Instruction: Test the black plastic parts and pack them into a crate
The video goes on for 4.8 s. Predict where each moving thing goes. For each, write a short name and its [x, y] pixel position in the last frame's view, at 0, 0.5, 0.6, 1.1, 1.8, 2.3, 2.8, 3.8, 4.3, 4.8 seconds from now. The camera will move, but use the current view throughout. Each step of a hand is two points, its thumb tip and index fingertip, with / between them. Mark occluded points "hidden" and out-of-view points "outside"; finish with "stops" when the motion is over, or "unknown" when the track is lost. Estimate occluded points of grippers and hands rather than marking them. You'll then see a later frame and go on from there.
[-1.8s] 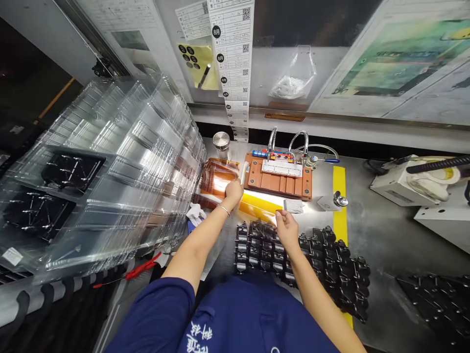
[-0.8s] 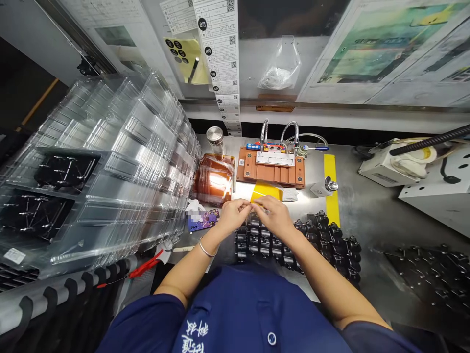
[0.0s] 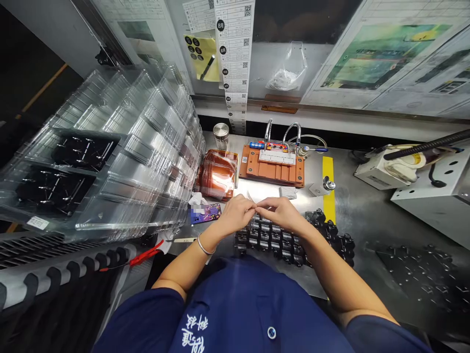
amber film strip: [273, 191] [275, 194] [294, 190] [312, 195] [306, 187] [316, 172] [304, 180] [290, 185] [294, 160] [286, 166]
right hand: [258, 208]/[254, 210] [301, 194]/[302, 197] [311, 198]/[312, 201] [320, 204]/[315, 205] [321, 199]/[314, 199] [316, 191]/[309, 191] [317, 195]/[311, 193] [299, 202]/[294, 206] [302, 174]/[301, 177] [295, 169]/[294, 171]

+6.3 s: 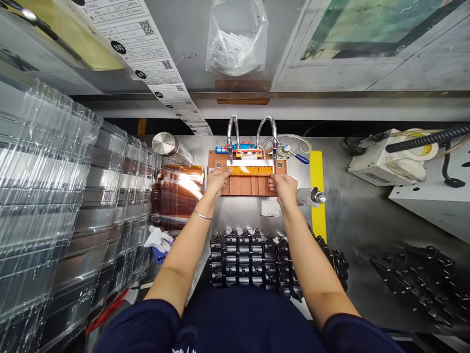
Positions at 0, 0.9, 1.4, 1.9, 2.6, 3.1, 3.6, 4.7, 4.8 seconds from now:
black plastic part: hidden hidden hidden [334, 277] [249, 179] [251, 169] [250, 172] outside outside
left hand: [232, 169]/[223, 176] [233, 169]/[224, 177] [228, 176]/[226, 179] [222, 215]/[222, 214] [240, 195]/[241, 189] [238, 183]/[240, 177] [233, 182]/[223, 174] outside outside
right hand: [271, 176]/[273, 177] [272, 175]/[273, 178] [278, 184]/[280, 186] [331, 281]/[331, 275] [247, 195]/[243, 188] [304, 159]/[301, 153] [266, 183]/[269, 172] [177, 230]/[172, 209] [176, 229]/[172, 214]

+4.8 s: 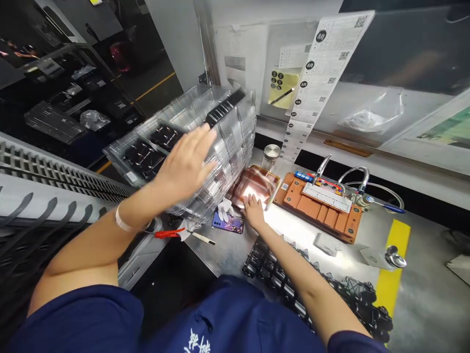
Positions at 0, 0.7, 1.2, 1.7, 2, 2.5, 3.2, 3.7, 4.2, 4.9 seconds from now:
amber film strip: hidden hidden [250, 187] [261, 212] hidden hidden hidden hidden hidden outside
left hand: [218, 168]/[216, 142] [242, 194]/[239, 192] [233, 191]/[232, 199] [252, 216]/[253, 217] [271, 274]/[265, 276] outside outside unknown
right hand: [242, 210]/[244, 199] [248, 205]/[247, 203] [250, 205]/[249, 205] [253, 231]/[254, 225] [277, 276]/[271, 272] outside unknown

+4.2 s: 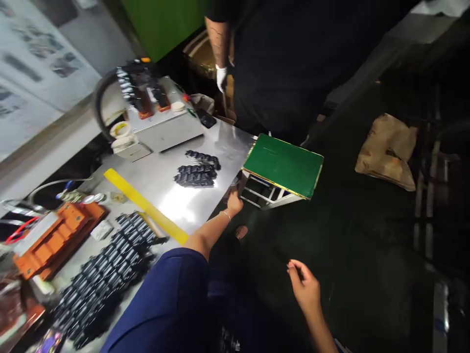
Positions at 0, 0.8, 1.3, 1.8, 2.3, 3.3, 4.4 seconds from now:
amber film strip: [247, 264] [114, 260] [45, 259] outside [25, 236] [29, 233] [30, 236]
black plastic part: [145, 223] [145, 223] [145, 223] hidden hidden hidden [128, 213]
left hand: [239, 209]/[238, 200] [67, 212]/[77, 209] [75, 186]/[86, 183] outside/[34, 253] [33, 246]/[33, 256] [34, 243]/[31, 255] [21, 269]/[32, 270]
right hand: [290, 264]/[288, 263] [131, 271]/[147, 260] unknown

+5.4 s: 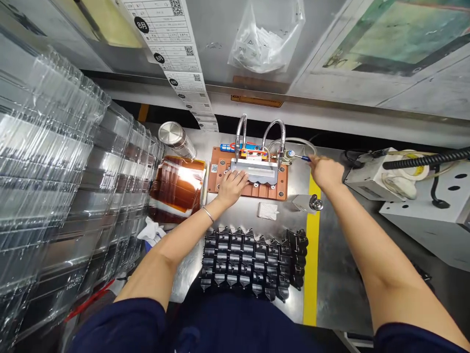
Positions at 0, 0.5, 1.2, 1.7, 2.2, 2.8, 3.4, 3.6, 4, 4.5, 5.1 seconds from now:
amber film strip: hidden hidden hidden hidden hidden [169, 215] [176, 210] [174, 210] [167, 206] [225, 211] [278, 253]
black plastic part: [254, 173] [251, 191] [194, 335] outside outside outside outside outside outside outside hidden
clear film backing: hidden hidden hidden hidden hidden hidden [176, 213] [174, 213] [168, 209] [180, 200] hidden
left hand: [248, 184]/[249, 180] [237, 200]/[226, 186] outside unknown

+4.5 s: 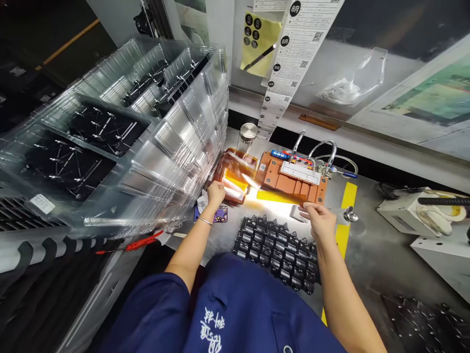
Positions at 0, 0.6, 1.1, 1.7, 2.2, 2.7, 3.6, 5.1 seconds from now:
amber film strip: [278, 198] [336, 236] [341, 217] [317, 190] [305, 177] stops
black plastic part: [311, 268] hidden hidden hidden hidden hidden hidden [297, 187]
left hand: [219, 185]/[220, 187] [265, 178]/[266, 172] [350, 181]/[348, 185] [295, 188]/[287, 189] [285, 174]/[279, 175] [284, 172]/[279, 173] [285, 173]/[279, 173] [292, 194]/[293, 191]
right hand: [307, 204]/[307, 205] [339, 242]/[330, 241] [341, 237]/[331, 235] [332, 199]/[327, 200] [319, 189]/[319, 193] [317, 187]/[318, 190] [316, 185]/[317, 189] [299, 198]/[296, 192]

